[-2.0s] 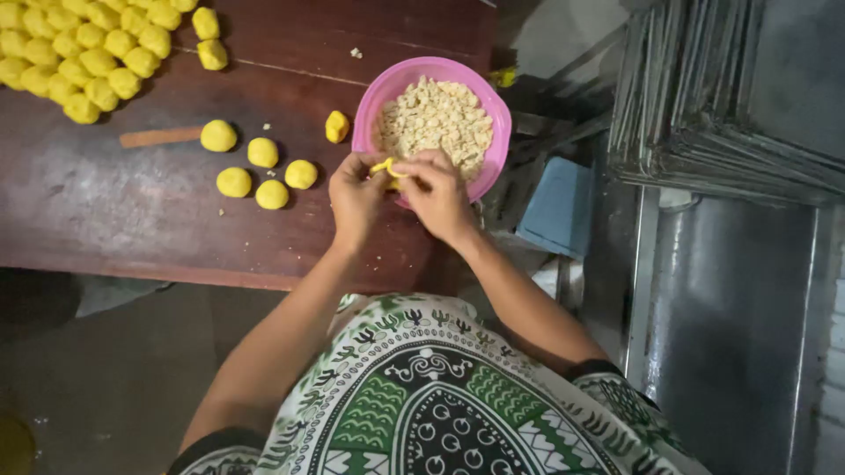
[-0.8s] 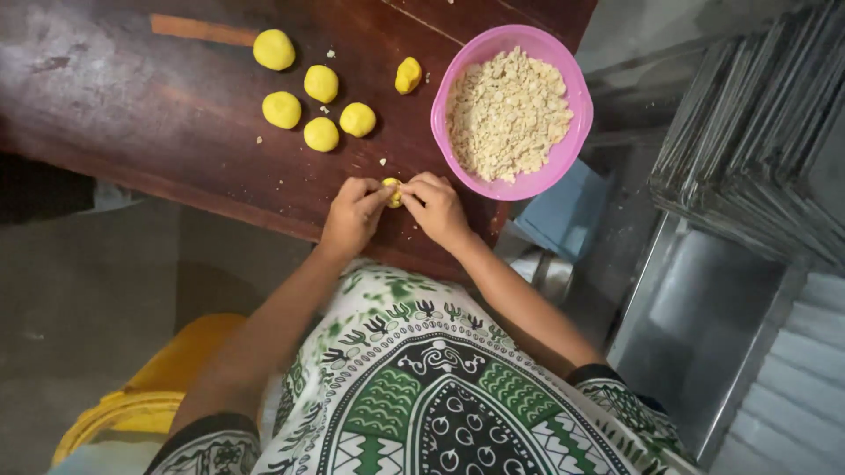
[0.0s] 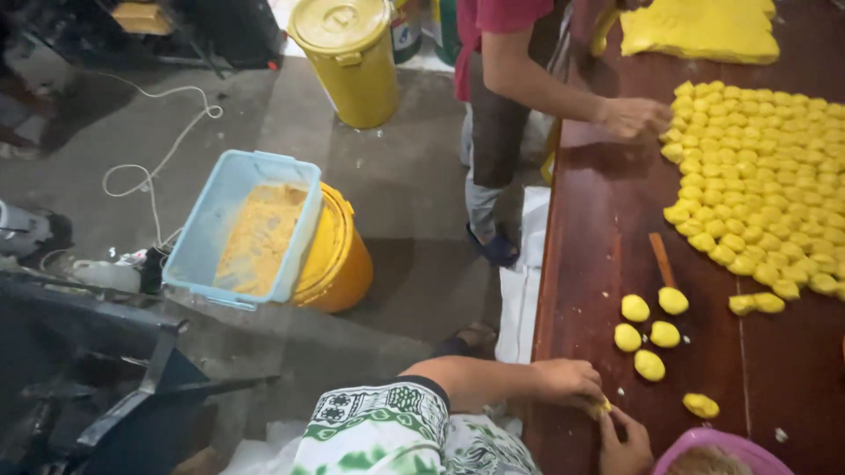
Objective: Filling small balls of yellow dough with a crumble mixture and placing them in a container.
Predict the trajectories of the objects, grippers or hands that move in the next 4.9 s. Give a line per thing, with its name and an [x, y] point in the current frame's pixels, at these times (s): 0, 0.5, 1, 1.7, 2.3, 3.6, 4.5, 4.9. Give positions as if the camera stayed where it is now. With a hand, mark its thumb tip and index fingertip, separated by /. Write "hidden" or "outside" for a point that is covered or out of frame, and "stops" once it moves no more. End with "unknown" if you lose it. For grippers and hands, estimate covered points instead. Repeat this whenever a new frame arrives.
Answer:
yellow dough ball: [603, 408] [605, 410] [615, 395] [560, 400] hidden [680, 415] stops
yellow dough ball: [742, 305] [742, 305] [742, 305] [742, 305] [742, 305] hidden outside outside
left hand: [591, 413]/[601, 404] [600, 407]/[603, 401] [606, 395]/[612, 391] [543, 402]/[546, 401] [582, 451]/[606, 457] [618, 474]/[653, 447] outside/[597, 469] outside
right hand: [604, 413]/[615, 408] [601, 412]/[611, 408] [612, 404]/[621, 399] [558, 412]/[563, 407] outside outside outside outside

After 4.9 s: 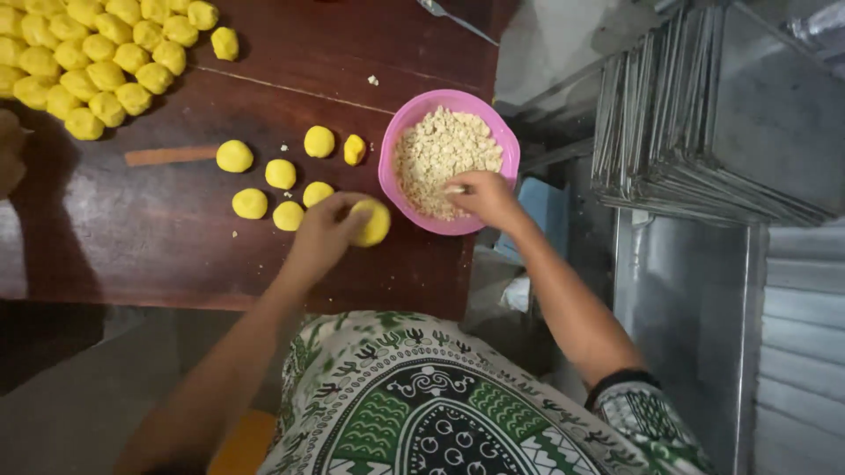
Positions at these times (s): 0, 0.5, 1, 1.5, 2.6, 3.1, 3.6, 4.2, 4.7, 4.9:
yellow dough ball: [370, 222] [434, 181] [446, 191] [458, 184] [365, 252] [363, 242] [354, 250] [258, 126] stops
left hand: [368, 213]/[368, 208] [423, 183]/[424, 168] [435, 194]/[439, 174] [449, 190]/[449, 169] [360, 269]/[355, 232] [359, 253]/[356, 248] [342, 261]/[346, 247] [200, 49]/[200, 12] [315, 263]/[310, 236] [332, 245]/[310, 208]
right hand: [452, 198]/[445, 189] [444, 195]/[437, 162] [461, 193]/[452, 174] [455, 197]/[458, 176] [373, 258]/[370, 240] [371, 249]/[366, 244] [379, 260]/[371, 252] [372, 255]/[366, 247] [385, 260]/[376, 253] [404, 261]/[395, 255]

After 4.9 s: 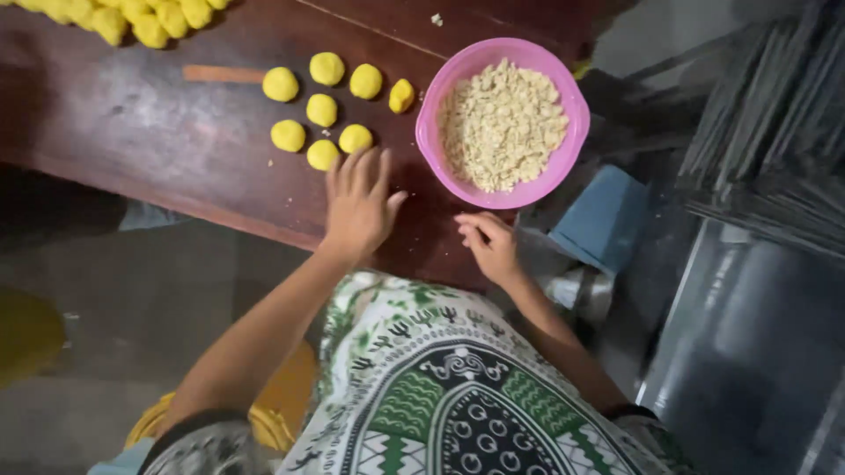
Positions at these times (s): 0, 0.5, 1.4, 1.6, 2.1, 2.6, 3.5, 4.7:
yellow dough ball: hidden [405, 207] [422, 185] [455, 154] [483, 128] [509, 145] [478, 159] [415, 208]
left hand: [399, 198]/[384, 156] [456, 159]/[454, 116] [425, 176]/[418, 170] [454, 139]/[460, 139] [484, 132]/[487, 109] [506, 143]/[514, 122] [474, 152]/[479, 139] [411, 221]/[414, 203]
right hand: [468, 226]/[460, 218] [530, 248]/[526, 237] [500, 153]/[497, 149] [518, 146]/[512, 138] [507, 138]/[502, 113] [549, 149]/[547, 127] [490, 173]/[496, 150] [422, 217]/[422, 203]

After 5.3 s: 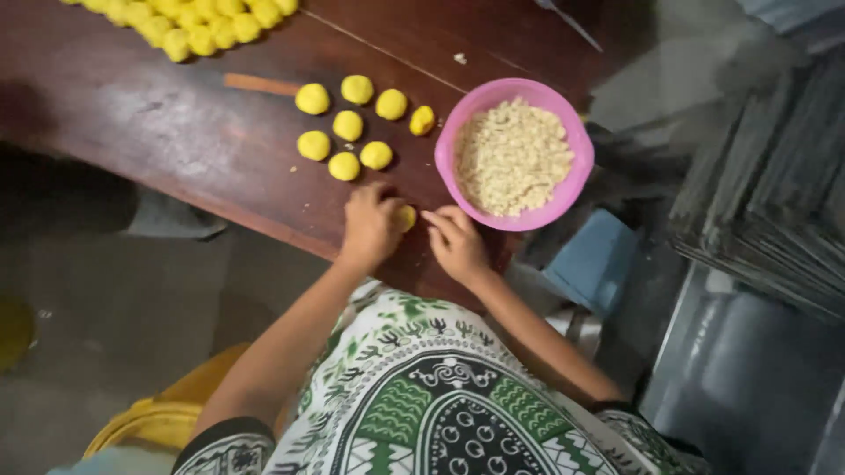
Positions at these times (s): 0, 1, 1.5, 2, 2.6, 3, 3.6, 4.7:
yellow dough ball: [404, 216] [294, 118] stops
yellow dough ball: hidden hidden [359, 217] [395, 211] [416, 202] [441, 156] [498, 119] [512, 155]
left hand: [395, 215]/[398, 198] [235, 35]/[236, 19] [373, 231]/[384, 204] [447, 163]/[442, 130] [422, 193]/[419, 186] [442, 135]/[445, 131] [508, 122]/[511, 104] [522, 154]/[534, 130]
right hand: [431, 229]/[425, 214] [428, 222]/[424, 214] [457, 236]/[455, 232] [536, 261]/[535, 252] [511, 111]/[517, 85] [525, 109]/[522, 98] [526, 137]/[522, 109] [528, 156]/[529, 137]

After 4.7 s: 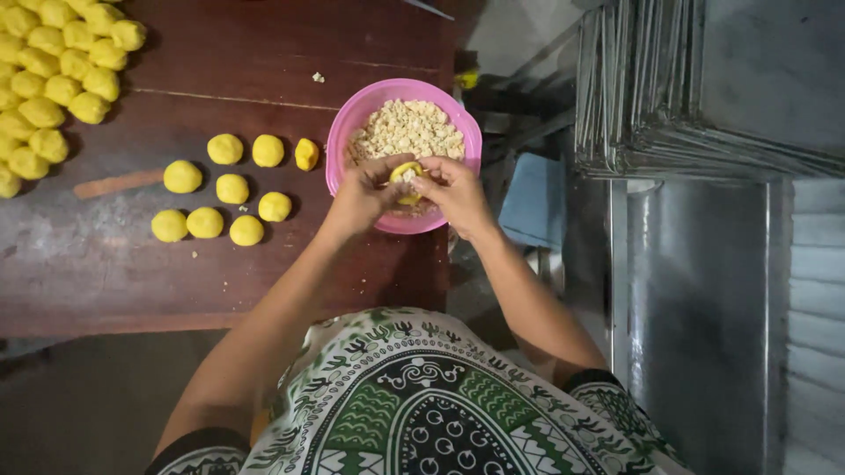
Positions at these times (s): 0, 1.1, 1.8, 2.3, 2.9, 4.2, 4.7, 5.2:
yellow dough ball: [408, 181] [353, 248] [344, 250] [313, 214] [243, 100] stops
left hand: [406, 186]/[411, 159] [330, 256]/[335, 231] [325, 256]/[320, 244] [288, 234]/[291, 214] [100, 92]/[96, 73] [378, 184]/[358, 149] [374, 187]/[374, 170] [366, 206]/[359, 196]
right hand: [416, 182]/[412, 163] [347, 256]/[339, 227] [339, 256]/[333, 251] [352, 259]/[343, 251] [353, 249]/[346, 239] [455, 248]/[454, 232] [423, 138]/[423, 112] [414, 124]/[409, 115]

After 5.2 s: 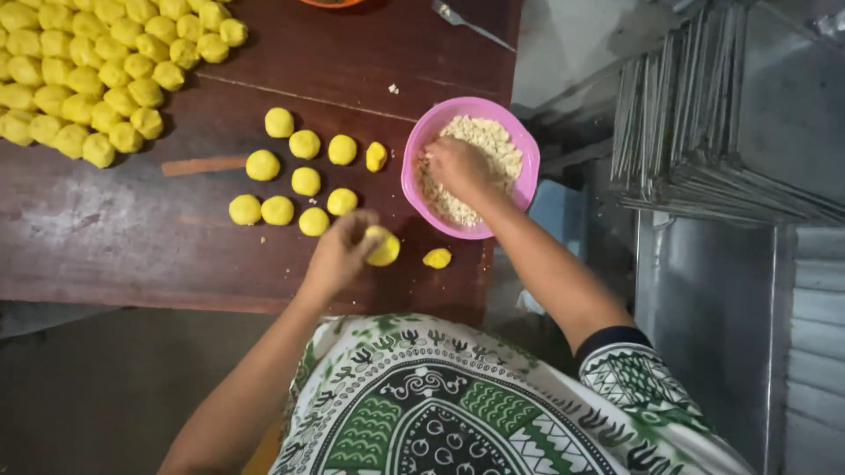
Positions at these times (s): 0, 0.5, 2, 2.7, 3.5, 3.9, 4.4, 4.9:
yellow dough ball: [380, 245] [427, 181] [372, 213] [366, 258] [364, 257] [365, 265] [364, 184] [363, 99]
yellow dough piece: [437, 259] [437, 259] [437, 259] [437, 259] [437, 259] [440, 258] [444, 257] [408, 251]
left hand: [380, 241]/[373, 230] [426, 175]/[436, 168] [377, 214]/[379, 195] [363, 265]/[359, 254] [359, 270]/[359, 255] [365, 257]/[350, 240] [343, 125]/[331, 84] [351, 234]/[350, 210]
right hand: [433, 159]/[428, 150] [437, 192]/[432, 172] [382, 232]/[371, 205] [374, 265]/[368, 252] [373, 262]/[370, 250] [398, 276]/[389, 260] [462, 265]/[460, 256] [416, 262]/[417, 238]

